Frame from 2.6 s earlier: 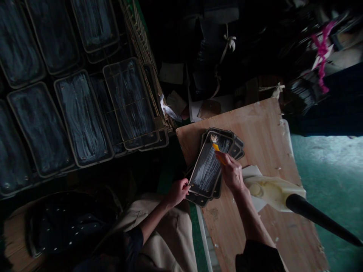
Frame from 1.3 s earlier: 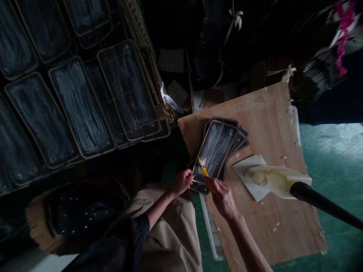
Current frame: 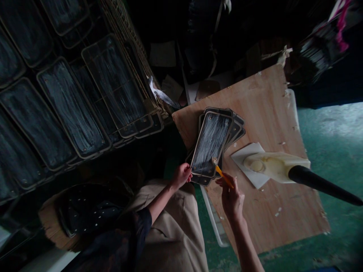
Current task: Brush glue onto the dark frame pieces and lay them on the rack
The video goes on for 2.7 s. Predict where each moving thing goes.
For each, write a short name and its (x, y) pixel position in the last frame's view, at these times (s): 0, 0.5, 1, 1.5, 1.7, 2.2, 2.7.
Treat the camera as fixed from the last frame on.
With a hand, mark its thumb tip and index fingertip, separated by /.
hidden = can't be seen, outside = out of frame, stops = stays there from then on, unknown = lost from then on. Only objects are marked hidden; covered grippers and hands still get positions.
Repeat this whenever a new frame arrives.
yellow-handled glue brush: (221, 173) (223, 178) (223, 163) (212, 159) (236, 184) (271, 170) (296, 95)
dark frame piece: (211, 144) (211, 145) (211, 146) (211, 146) (212, 148) (223, 181) (158, 155)
left hand: (192, 169)/(191, 171) (193, 170)/(191, 172) (193, 170)/(192, 172) (193, 170)/(193, 169) (196, 174)/(196, 171) (202, 209)/(204, 201) (136, 208)/(149, 197)
right hand: (224, 181)/(222, 174) (227, 183)/(224, 178) (228, 170)/(226, 165) (217, 166)/(214, 162) (239, 195)/(238, 186) (256, 168)/(256, 165) (212, 125)/(224, 113)

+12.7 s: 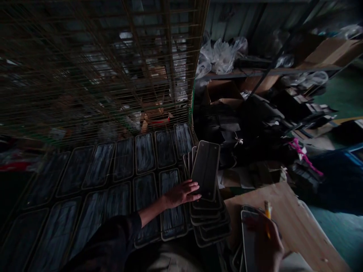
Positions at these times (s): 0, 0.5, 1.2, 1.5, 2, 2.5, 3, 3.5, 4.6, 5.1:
yellow-handled glue brush: (268, 219) (229, 178) (227, 174) (226, 175) (228, 187) (288, 257) outside outside outside hidden
dark frame piece: (205, 170) (204, 169) (201, 173) (205, 174) (203, 184) (207, 189) (213, 193) (215, 194) (216, 194) (220, 196)
left hand: (190, 197)/(201, 197) (188, 161)/(188, 154) (189, 165)/(185, 159) (190, 192)/(187, 185) (191, 207)/(188, 201) (198, 216)/(190, 217) (211, 233)/(200, 230) (213, 234)/(202, 230) (213, 232)/(204, 230) (216, 236)/(205, 231)
right hand: (256, 224)/(258, 214) (215, 180)/(217, 179) (210, 179)/(214, 177) (213, 183)/(215, 178) (215, 199)/(214, 188) outside/(275, 252) outside outside outside unknown

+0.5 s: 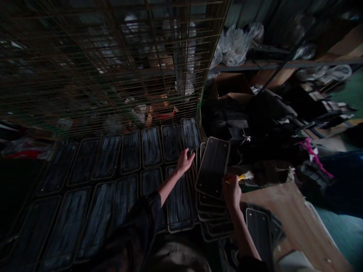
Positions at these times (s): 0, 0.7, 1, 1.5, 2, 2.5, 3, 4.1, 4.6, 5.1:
yellow-handled glue brush: (240, 178) (238, 173) (237, 175) (239, 187) (302, 261) outside outside outside hidden hidden
dark frame piece: (213, 167) (211, 170) (214, 172) (212, 182) (217, 188) (223, 192) (225, 193) (226, 193) (231, 196) (227, 197)
left hand: (198, 158)/(198, 151) (199, 162)/(194, 156) (198, 189)/(195, 182) (199, 205)/(197, 198) (208, 214)/(199, 214) (221, 232)/(209, 228) (222, 232)/(211, 227) (223, 230)/(212, 228) (227, 235)/(214, 229) (226, 234)/(213, 232)
right hand: (225, 179)/(227, 177) (220, 178)/(223, 176) (223, 182)/(225, 177) (225, 198)/(224, 187) outside/(286, 255) outside outside outside unknown

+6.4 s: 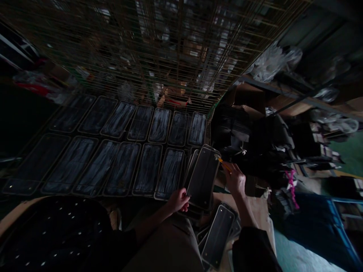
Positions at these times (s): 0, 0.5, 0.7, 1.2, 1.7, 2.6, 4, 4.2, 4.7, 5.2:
yellow-handled glue brush: (223, 163) (216, 187) (212, 208) (217, 160) (206, 209) (209, 158) (206, 186) (202, 203) (203, 207) (202, 208)
right hand: (224, 167)/(222, 164) (218, 193)/(215, 188) (217, 213)/(213, 207) (217, 162)/(216, 159) (210, 210)/(208, 205) (210, 162)/(209, 159) (208, 188)/(205, 185) (207, 209)/(202, 204) (207, 211)/(205, 207) (206, 213)/(202, 209)

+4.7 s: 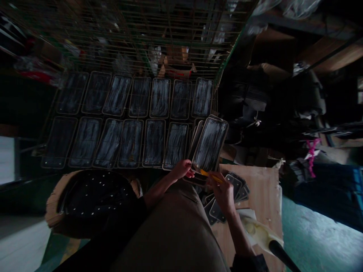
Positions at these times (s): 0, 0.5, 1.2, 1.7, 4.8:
yellow-handled glue brush: (206, 174) (205, 175) (228, 162) (239, 154) (221, 156)
dark frame piece: (210, 144) (209, 145) (208, 146) (208, 147) (62, 89)
left hand: (194, 165)/(193, 168) (195, 165)/(193, 168) (197, 168)/(194, 166) (198, 168)/(194, 166) (158, 155)/(157, 156)
right hand: (211, 177)/(209, 174) (209, 179)/(206, 176) (231, 167)/(227, 164) (242, 156)/(238, 154) (206, 164)/(210, 156)

